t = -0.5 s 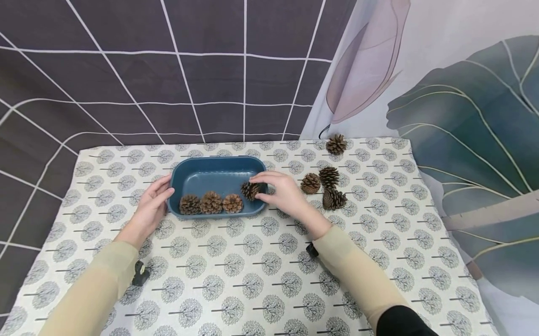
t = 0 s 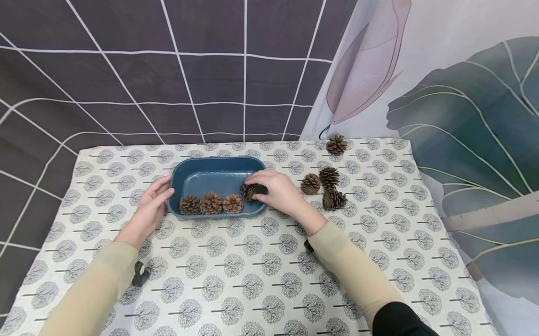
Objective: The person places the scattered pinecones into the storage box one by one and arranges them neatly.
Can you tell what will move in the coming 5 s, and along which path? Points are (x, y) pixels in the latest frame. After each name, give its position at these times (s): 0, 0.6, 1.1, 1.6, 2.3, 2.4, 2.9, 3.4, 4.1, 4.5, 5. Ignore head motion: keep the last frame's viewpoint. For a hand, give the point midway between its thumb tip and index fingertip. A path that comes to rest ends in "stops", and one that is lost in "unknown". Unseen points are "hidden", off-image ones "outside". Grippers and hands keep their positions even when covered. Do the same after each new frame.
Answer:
small brown pinecone: (249, 191) (254, 194) (254, 199) (251, 201) stops
right hand: (252, 190) (251, 195) (252, 197) (249, 201) (284, 182) (292, 181) (329, 184) (345, 194) (345, 199) (341, 202) (341, 201)

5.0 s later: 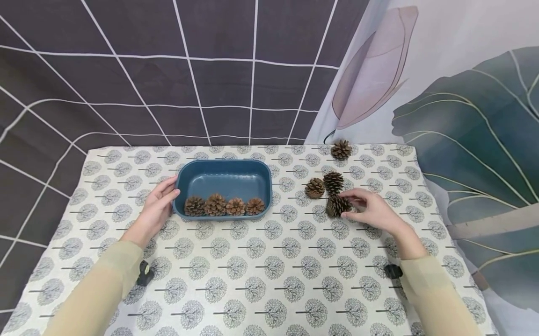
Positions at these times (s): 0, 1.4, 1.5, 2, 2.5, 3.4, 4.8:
brown pinecone: (338, 206) (266, 180) (259, 180) (227, 179) (213, 181) (202, 182) (196, 186)
right hand: (345, 205) (268, 179) (260, 178) (229, 177) (213, 179) (199, 182) (227, 176)

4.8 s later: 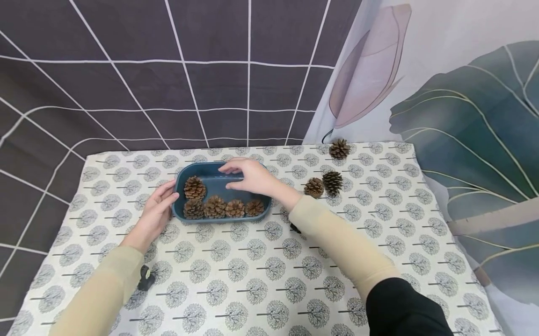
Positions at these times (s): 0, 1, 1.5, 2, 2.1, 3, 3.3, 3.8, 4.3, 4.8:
brown pinecone: (314, 188) (314, 188) (314, 188) (313, 188) (312, 190) (309, 188) (305, 183) (291, 174) (271, 173) (248, 177)
right hand: (225, 178) (302, 166) (316, 174) (316, 179) (316, 181) (311, 183) (308, 177) (294, 170) (273, 168) (249, 173)

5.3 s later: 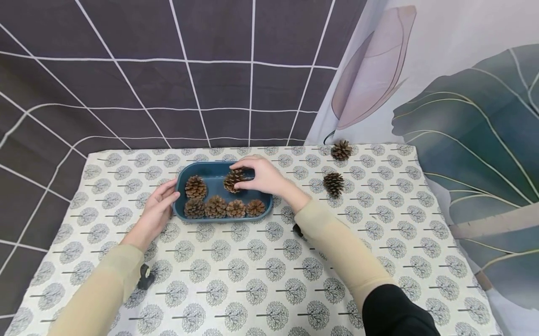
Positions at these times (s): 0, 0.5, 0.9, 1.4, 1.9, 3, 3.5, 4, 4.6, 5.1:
brown pinecone: (235, 181) (227, 185) (223, 186) (217, 186) stops
right hand: (234, 177) (225, 182) (220, 185) (212, 186) (212, 186) (231, 176) (258, 171) (293, 168) (326, 171) (339, 178)

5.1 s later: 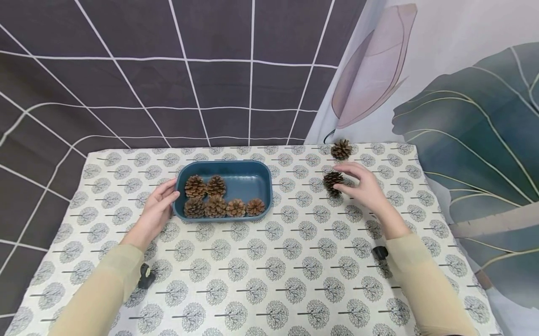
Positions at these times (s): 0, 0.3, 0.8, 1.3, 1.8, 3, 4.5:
dark brown pinecone: (333, 183) (333, 183) (333, 183) (334, 181) (334, 179) (324, 180) (267, 185)
right hand: (339, 177) (345, 180) (344, 183) (340, 183) (341, 180) (330, 179) (271, 184)

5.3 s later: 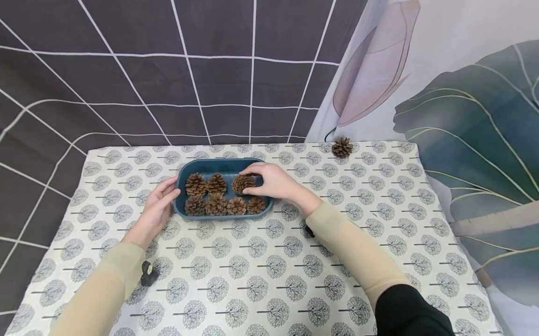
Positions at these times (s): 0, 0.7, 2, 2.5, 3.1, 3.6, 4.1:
right hand: (244, 183) (234, 183) (264, 157) (298, 146) (339, 141) (351, 141) (351, 143)

